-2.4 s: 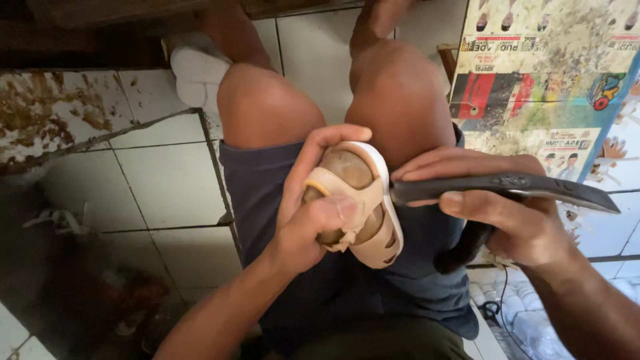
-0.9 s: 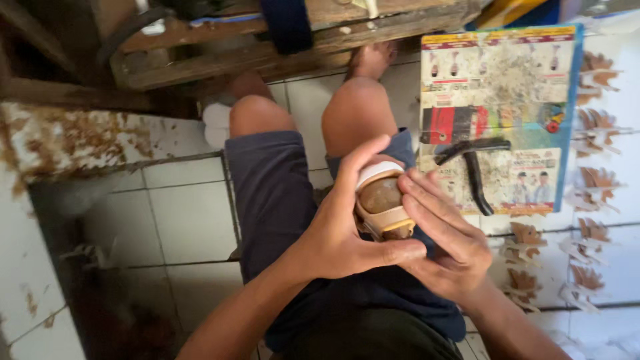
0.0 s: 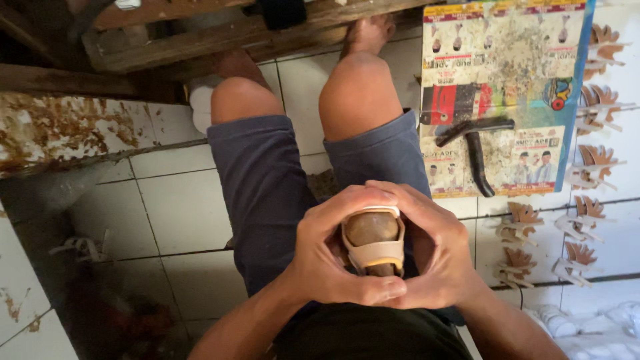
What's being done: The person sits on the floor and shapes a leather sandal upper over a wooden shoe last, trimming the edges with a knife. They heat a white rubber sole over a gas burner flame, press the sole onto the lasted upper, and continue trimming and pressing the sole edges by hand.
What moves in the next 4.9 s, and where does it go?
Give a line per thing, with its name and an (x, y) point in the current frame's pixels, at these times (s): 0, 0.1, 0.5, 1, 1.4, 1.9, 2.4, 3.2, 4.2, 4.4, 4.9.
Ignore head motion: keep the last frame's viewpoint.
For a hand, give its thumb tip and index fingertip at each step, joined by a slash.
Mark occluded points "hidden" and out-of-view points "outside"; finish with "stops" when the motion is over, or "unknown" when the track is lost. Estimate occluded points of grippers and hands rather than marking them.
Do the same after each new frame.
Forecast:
beige sandal with white sole on wooden last: (373, 240) (372, 244) (398, 174) (412, 124) (429, 117) (411, 150) (399, 206) (398, 219) (539, 129) (540, 128) (589, 53)
left hand: (397, 288)/(389, 209) (397, 289)/(392, 210) (366, 118)/(404, 121) (429, 154)/(424, 97) (427, 147)/(429, 73) (400, 198)/(383, 102) (408, 250)/(380, 180) (398, 237)/(369, 176) (326, 175)/(330, 145) (327, 176)/(329, 147) (360, 147)/(364, 120)
right hand: (377, 291)/(375, 189) (377, 292)/(374, 190) (383, 230)/(396, 229) (420, 127)/(426, 64) (412, 131)/(434, 68) (402, 200)/(454, 146) (414, 238)/(442, 206) (423, 250)/(426, 227) (548, 149)/(593, 140) (539, 136)/(554, 141) (580, 100)/(566, 84)

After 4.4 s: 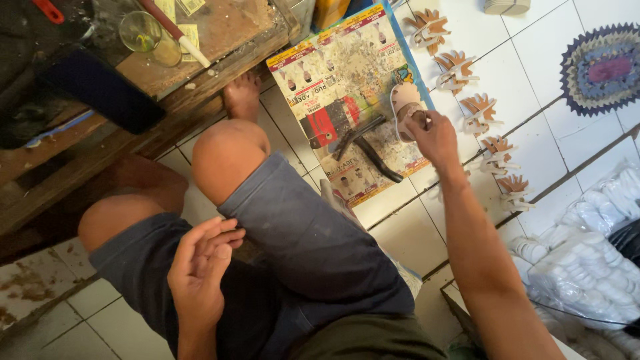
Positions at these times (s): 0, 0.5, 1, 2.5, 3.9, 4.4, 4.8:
beige sandal with white sole on wooden last: (409, 111) (381, 58) (258, 173) (201, 294) outside outside outside
left hand: (227, 246)/(218, 220) (240, 208)/(236, 184) (269, 168)/(264, 143) (192, 335)/(163, 265) outside outside unknown
right hand: (408, 119)/(424, 116) (391, 94)/(372, 89) (328, 181)/(309, 155) (212, 247)/(173, 227) unknown

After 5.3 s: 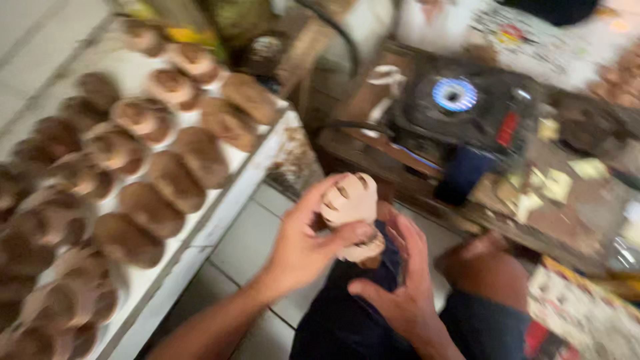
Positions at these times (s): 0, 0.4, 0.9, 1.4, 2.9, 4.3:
beige sandal upper on wooden last: (353, 215) (470, 290) (467, 221) (472, 82) outside (538, 293)
left hand: (362, 227)/(348, 173) (432, 255)/(440, 222) (422, 199)/(433, 185) (437, 208)/(444, 193) outside (360, 206)/(358, 202)
right hand: (360, 285)/(400, 225) (507, 294)/(454, 268) (497, 233)/(465, 212) (461, 94)/(486, 75) outside (590, 289)/(538, 262)

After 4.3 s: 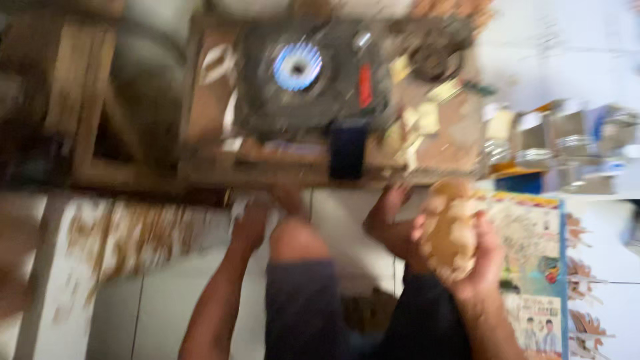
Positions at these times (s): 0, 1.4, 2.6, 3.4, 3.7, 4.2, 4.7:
beige sandal upper on wooden last: (449, 230) (385, 140) (397, 135) (293, 45) (273, 18) (303, 50) (420, 209)
white rubber sole: hidden (262, 26) (271, 48) (320, 189) (319, 185) (309, 171) (320, 190)
left hand: (263, 214)/(260, 210) (269, 58)/(265, 30) (283, 70)/(244, 27) (310, 174)/(322, 159) (306, 167)/(319, 153) (295, 156)/(299, 136) (284, 169)/(306, 143)
right hand: (487, 213)/(439, 204) (414, 114)/(382, 109) (413, 110)/(391, 103) (280, 41)/(299, 30) (264, 15)/(284, 10) (291, 44)/(298, 25) (459, 180)/(405, 172)

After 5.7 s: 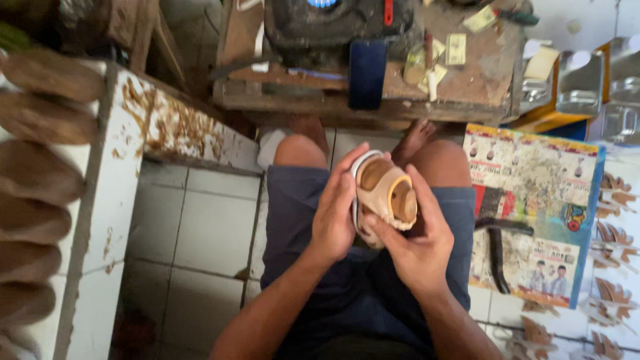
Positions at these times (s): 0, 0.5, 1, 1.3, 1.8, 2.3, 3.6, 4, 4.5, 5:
beige sandal upper on wooden last: (386, 198) (384, 212) (375, 244) (369, 251) (369, 254) (373, 256) (426, 291) (402, 331) (389, 324) (387, 327)
white rubber sole: (358, 180) (360, 185) (358, 208) (355, 213) (354, 218) (355, 223) (415, 259) (390, 298) (382, 286) (382, 290)
left hand: (346, 175)/(366, 146) (346, 190)/(367, 163) (335, 221)/(364, 195) (329, 228)/(359, 203) (328, 234)/(359, 208) (328, 240)/(358, 213) (375, 304)/(399, 255) (369, 294)/(397, 287) (362, 293)/(383, 289) (362, 301)/(380, 294)
right hand: (371, 219)/(410, 171) (366, 236)/(408, 192) (353, 262)/(400, 220) (347, 268)/(395, 228) (346, 270)/(396, 231) (351, 273)/(396, 232) (462, 281)/(478, 240) (416, 337)/(427, 296) (395, 320)/(411, 285) (388, 324)/(409, 286)

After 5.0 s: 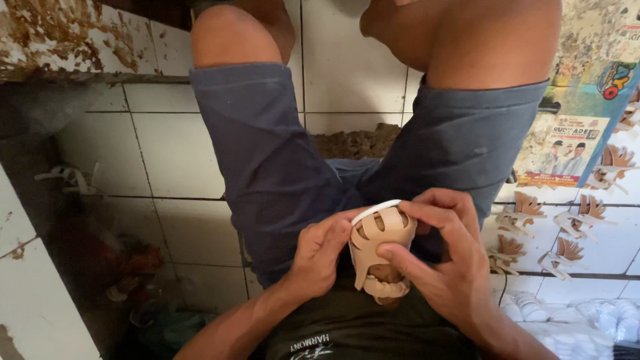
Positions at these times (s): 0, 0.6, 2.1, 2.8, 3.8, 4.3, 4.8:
black T-shaped cobbler's hammer: (548, 104) (548, 104) (548, 104) (548, 104) (548, 104) (519, 140) (507, 101)
beige sandal upper on wooden last: (383, 250) (362, 183) (361, 148) (369, 196) (416, 167) (365, 149) (372, 144)
white rubber sole: (374, 209) (389, 158) (396, 134) (407, 182) (422, 113) (398, 141) (401, 134)
left hand: (351, 225)/(372, 211) (360, 176)/(355, 97) (316, 124)/(360, 62) (385, 226)/(385, 145) (421, 179)/(413, 95) (336, 118)/(360, 81) (370, 139)/(384, 96)
right hand: (384, 248)/(409, 204) (364, 241)/(369, 176) (372, 214)/(394, 136) (419, 183)/(414, 146) (455, 190)/(466, 119) (502, 126)/(514, 107) (435, 127)/(416, 105)

